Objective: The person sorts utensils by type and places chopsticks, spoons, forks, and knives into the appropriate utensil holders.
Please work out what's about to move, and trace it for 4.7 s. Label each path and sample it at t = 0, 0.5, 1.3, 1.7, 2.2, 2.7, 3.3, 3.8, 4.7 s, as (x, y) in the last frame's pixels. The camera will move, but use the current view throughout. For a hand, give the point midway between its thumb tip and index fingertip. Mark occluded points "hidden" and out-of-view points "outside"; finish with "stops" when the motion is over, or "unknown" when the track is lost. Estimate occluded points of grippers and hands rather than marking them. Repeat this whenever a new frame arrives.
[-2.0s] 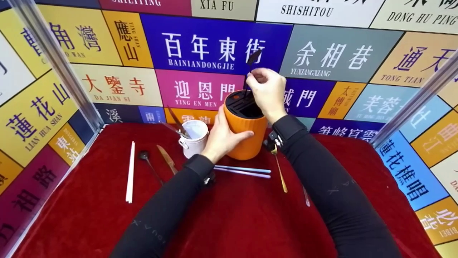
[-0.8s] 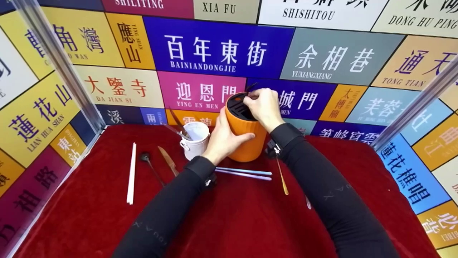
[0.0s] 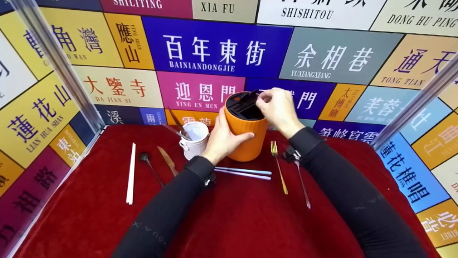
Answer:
dark purple fork: (302, 182) (302, 182) (302, 182) (302, 182) (302, 184) (303, 181) (298, 119) (304, 84) (283, 84)
right hand: (264, 97) (285, 103) (302, 142) (306, 163) (304, 170) (303, 166) (307, 108) (310, 74) (288, 74)

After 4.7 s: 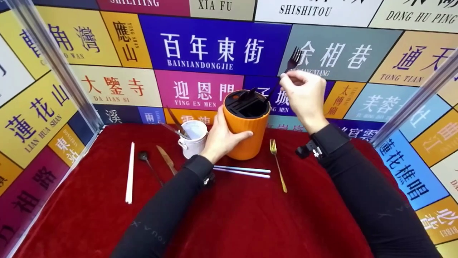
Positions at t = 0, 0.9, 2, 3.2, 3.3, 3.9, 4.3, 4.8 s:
dark purple fork: (280, 81) (274, 96) (271, 99) hidden hidden hidden hidden hidden
right hand: (287, 72) (275, 94) (270, 102) (276, 103) (278, 103) (286, 117) (286, 136) (286, 152)

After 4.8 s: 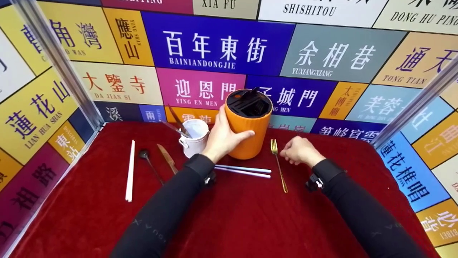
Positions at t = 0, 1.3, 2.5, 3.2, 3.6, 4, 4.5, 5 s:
gold fork: (279, 166) (282, 160) (295, 96) (295, 71) (283, 80) (272, 90) (266, 93) (265, 98)
right hand: (287, 152) (284, 152) (300, 88) (300, 63) (289, 73) (276, 83) (267, 94) (269, 100)

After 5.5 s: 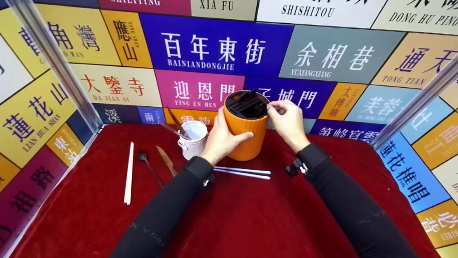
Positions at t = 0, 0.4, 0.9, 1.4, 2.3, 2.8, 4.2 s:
light blue chopstick: (242, 170) (242, 170) (242, 170) (242, 170) (234, 169) (236, 171) (258, 146)
right hand: (272, 103) (276, 105) (281, 105) (268, 140) (241, 168) (241, 169) (265, 146)

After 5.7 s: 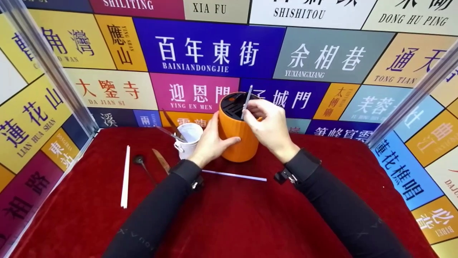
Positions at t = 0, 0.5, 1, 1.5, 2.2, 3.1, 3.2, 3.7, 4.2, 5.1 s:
lavender chopstick: (235, 175) (235, 175) (235, 175) (235, 175) (235, 175) (231, 175) (232, 176) (239, 172) (250, 152) (269, 97)
right hand: (248, 105) (246, 112) (253, 115) (249, 130) (238, 165) (239, 174) (240, 174) (246, 169) (254, 152) (266, 101)

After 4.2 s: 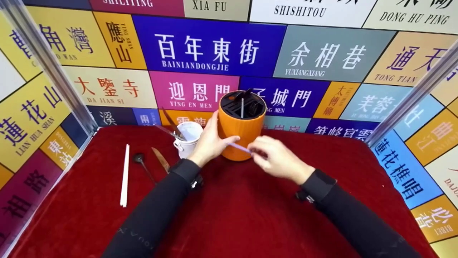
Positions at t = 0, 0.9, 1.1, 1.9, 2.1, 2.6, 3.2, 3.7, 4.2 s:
lavender chopstick: (250, 151) (269, 96) (267, 92) (249, 105) (248, 104) (246, 107) (242, 108) stops
right hand: (254, 150) (267, 99) (265, 95) (252, 105) (251, 108) (251, 114) (264, 120) (271, 110) (261, 119)

